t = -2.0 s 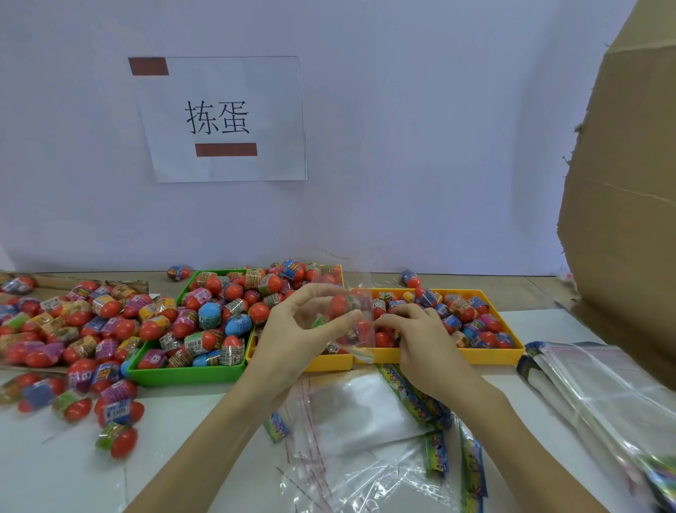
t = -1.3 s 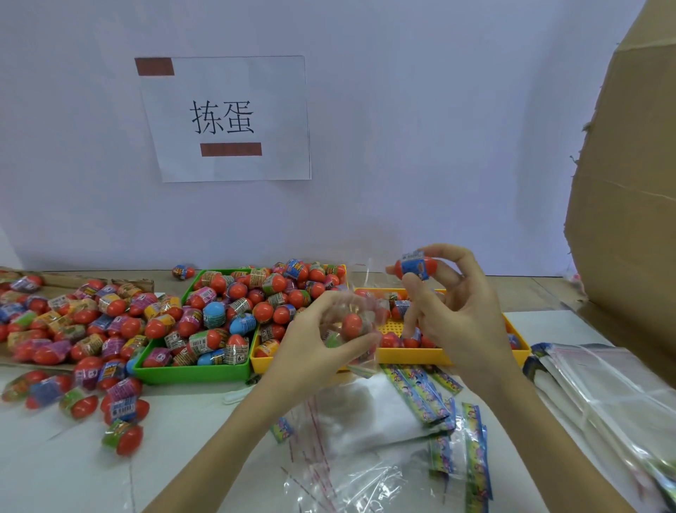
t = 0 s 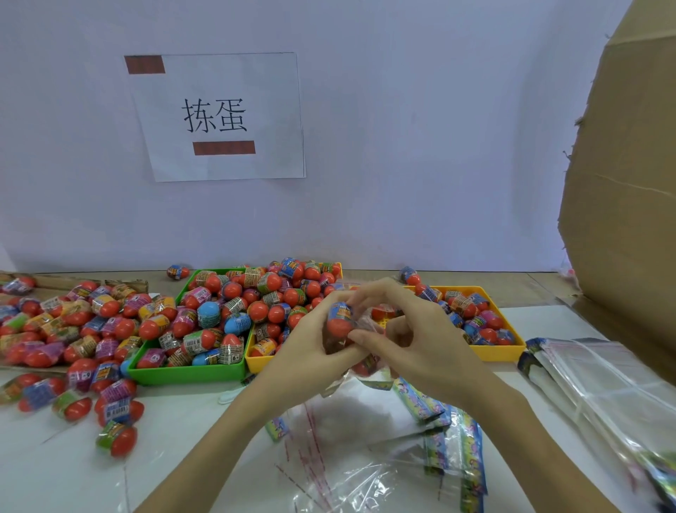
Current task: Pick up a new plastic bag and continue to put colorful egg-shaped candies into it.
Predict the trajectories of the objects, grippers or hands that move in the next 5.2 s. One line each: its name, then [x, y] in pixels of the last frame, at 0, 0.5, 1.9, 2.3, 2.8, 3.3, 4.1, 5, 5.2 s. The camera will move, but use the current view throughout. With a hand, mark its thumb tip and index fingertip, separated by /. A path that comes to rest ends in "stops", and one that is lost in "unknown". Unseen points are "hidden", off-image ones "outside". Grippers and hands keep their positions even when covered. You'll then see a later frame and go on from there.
clear plastic bag with colorful header: [359, 341] [359, 337] [360, 333] [362, 358] [358, 373] [357, 376] [355, 382] [327, 323] [328, 324]
red egg candy with blue wrapper: [339, 320] [350, 326] [349, 332] [350, 349] [356, 362] [355, 366] [354, 368] [312, 322] [313, 324]
left hand: [368, 341]/[375, 303] [341, 292]/[371, 287] [328, 291]/[342, 293] [349, 301]/[361, 299] [359, 318]/[376, 313] [361, 321]/[376, 317] [355, 318]/[375, 323] [299, 278]/[318, 274] [301, 278]/[320, 276]
right hand: [356, 331]/[354, 306] [369, 320]/[356, 317] [388, 288]/[392, 299] [375, 293]/[373, 286] [367, 306]/[363, 295] [376, 304]/[373, 302] [379, 305]/[379, 306] [371, 351]/[376, 352] [375, 333]/[371, 343]

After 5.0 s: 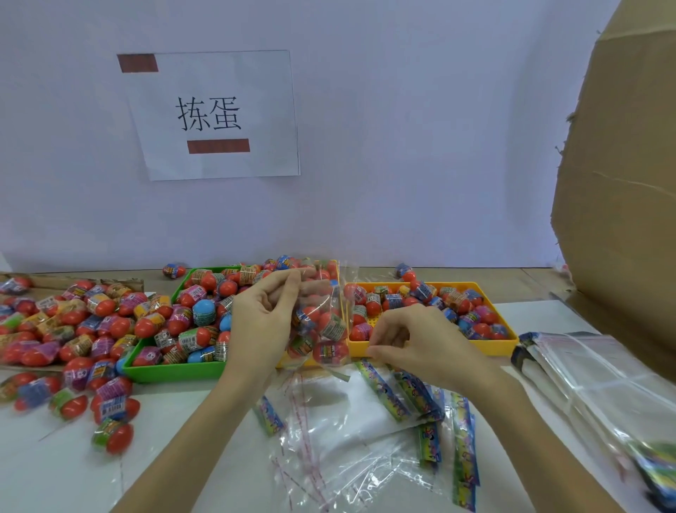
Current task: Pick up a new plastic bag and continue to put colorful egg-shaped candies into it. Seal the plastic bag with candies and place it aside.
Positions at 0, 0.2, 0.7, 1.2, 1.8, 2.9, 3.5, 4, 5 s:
clear plastic bag with colorful header: [321, 319] [322, 320] [330, 324] [344, 326] [359, 325] [358, 327] [357, 330] [352, 331] [338, 322]
red egg candy with blue wrapper: [306, 318] [307, 320] [313, 322] [331, 326] [339, 324] hidden hidden hidden hidden
left hand: [293, 275]/[312, 270] [295, 275]/[314, 272] [304, 278]/[323, 276] [318, 281]/[332, 286] [316, 294]/[321, 287] [311, 303]/[324, 289] [311, 308]/[328, 299] [314, 306]/[325, 303] [311, 292]/[311, 285]
right hand: [366, 346]/[370, 347] [369, 328]/[366, 339] [378, 299]/[369, 296] [377, 296]/[374, 301] [391, 288]/[378, 280] [402, 296]/[388, 297] [405, 304]/[393, 305] [405, 308]/[382, 309] [373, 321]/[372, 290]

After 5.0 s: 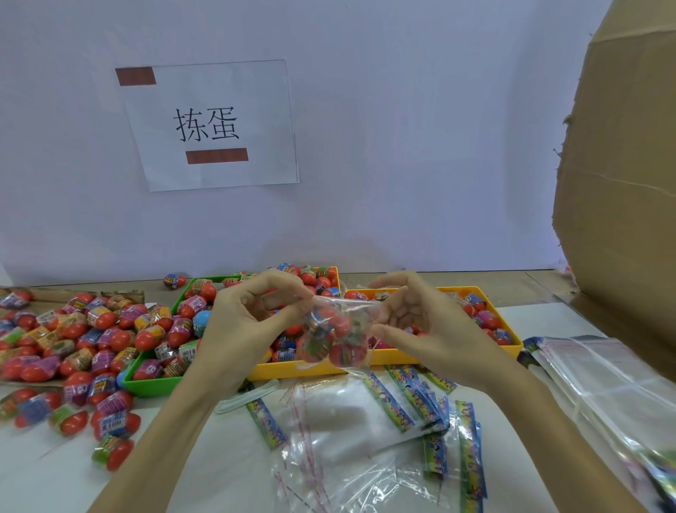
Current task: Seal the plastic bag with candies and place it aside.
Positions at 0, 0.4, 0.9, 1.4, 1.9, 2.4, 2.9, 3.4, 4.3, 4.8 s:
clear plastic bag with colorful header: [338, 332] [332, 324] [350, 327] [360, 319] [366, 309] [374, 309] [354, 322] [363, 337] [346, 330] [453, 244]
left hand: [310, 302]/[310, 295] [299, 288]/[297, 280] [308, 288]/[314, 276] [321, 309]/[329, 298] [327, 302]/[333, 282] [346, 332]/[353, 328] [344, 299]/[346, 296] [357, 326]/[361, 312] [316, 285]/[336, 291] [297, 287]/[326, 313]
right hand: [374, 330]/[372, 298] [385, 311]/[365, 312] [383, 304]/[374, 309] [387, 301]/[381, 303] [401, 287]/[387, 301] [389, 306]/[382, 301] [367, 319]/[360, 302] [382, 290]/[381, 304] [370, 313]/[358, 331] [464, 257]/[454, 259]

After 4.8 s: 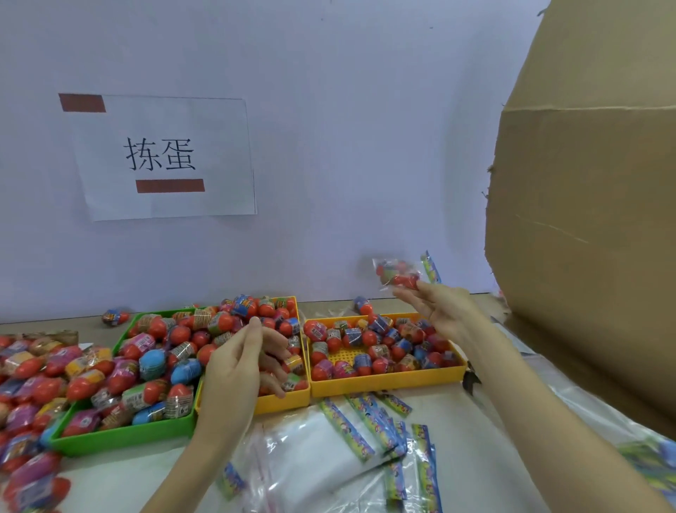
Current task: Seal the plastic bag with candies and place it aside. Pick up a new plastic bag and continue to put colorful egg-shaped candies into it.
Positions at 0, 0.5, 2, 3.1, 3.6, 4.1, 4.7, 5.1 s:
clear plastic bag with colorful header: [404, 274] [454, 279] [481, 303] stops
clear plastic bag with colorful header: [317, 439] [317, 439] [317, 439] [326, 447] [328, 397] [330, 349] [323, 389] [309, 386]
left hand: [257, 322]/[286, 346] [264, 321]/[296, 350] [352, 455]/[356, 412] [336, 446]/[356, 421] unknown
right hand: [414, 286]/[405, 287] [441, 297]/[447, 288] [381, 307]/[367, 302] [347, 341]/[330, 344] [330, 422]/[313, 387] [354, 335]/[353, 333] [335, 329]/[318, 332] [330, 333]/[314, 330]

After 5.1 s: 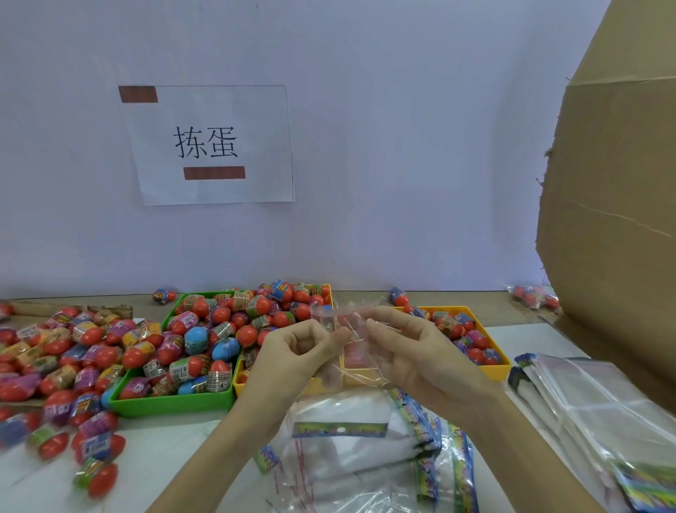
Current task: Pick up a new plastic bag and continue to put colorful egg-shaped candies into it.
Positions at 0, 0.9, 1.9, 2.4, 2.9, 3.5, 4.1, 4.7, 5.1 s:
clear plastic bag with colorful header: [344, 370] [349, 361] [336, 368] [322, 354] [313, 357] [339, 381] [335, 380] [336, 371] [339, 372]
red egg candy with pink wrapper: hidden hidden hidden [377, 360] [376, 354] [361, 307] [344, 325] [333, 348] [334, 350]
left hand: [344, 330]/[337, 357] [344, 335]/[343, 319] [367, 369]/[367, 328] [346, 355]/[343, 331] [344, 355]/[340, 334] [370, 379]/[365, 349] [366, 366]/[356, 330] [354, 367]/[359, 335] [357, 360]/[365, 343]
right hand: [366, 320]/[349, 317] [358, 327]/[354, 302] [351, 346]/[343, 343] [406, 300]/[395, 300] [362, 351]/[374, 344] [369, 312]/[376, 299] [347, 332]/[353, 313] [332, 354]/[339, 333] [338, 349]/[352, 347]

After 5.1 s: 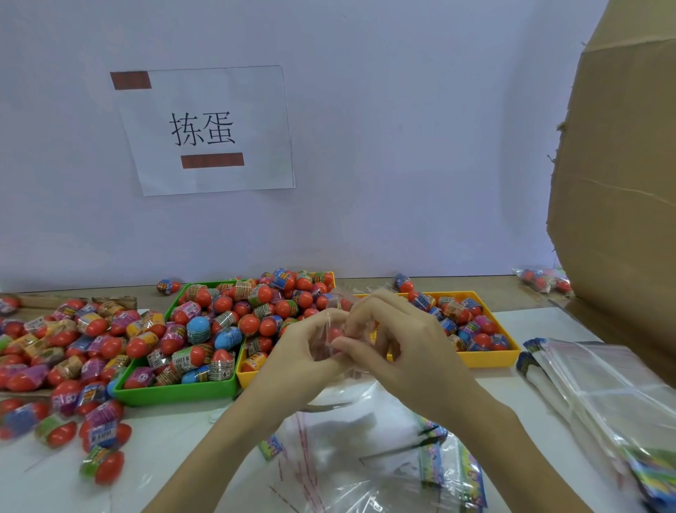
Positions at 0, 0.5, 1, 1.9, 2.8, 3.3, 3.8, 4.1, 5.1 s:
clear plastic bag with colorful header: [340, 360] [330, 350] [314, 340] [332, 364] [335, 365] [332, 363] [335, 381] [335, 392] [353, 381]
red egg candy with pink wrapper: [335, 337] [323, 352] [306, 353] [317, 375] [325, 380] [319, 379] [322, 400] [319, 412] [337, 401]
red egg candy with pink wrapper: [357, 346] [357, 346] [355, 347] [360, 285] [345, 314] [344, 347] [348, 390] [348, 413] [364, 395]
left hand: [359, 347]/[367, 330] [347, 323]/[347, 320] [325, 306]/[330, 308] [353, 332]/[344, 324] [359, 331]/[353, 308] [357, 329]/[350, 308] [361, 343]/[361, 324] [363, 348]/[366, 329] [378, 365]/[366, 323]
right hand: [339, 336]/[353, 334] [401, 287]/[395, 282] [369, 343]/[351, 354] [381, 286]/[368, 270] [353, 316]/[350, 291] [332, 358]/[344, 330] [339, 340]/[341, 317] [341, 341]/[337, 306] [375, 311]/[355, 303]

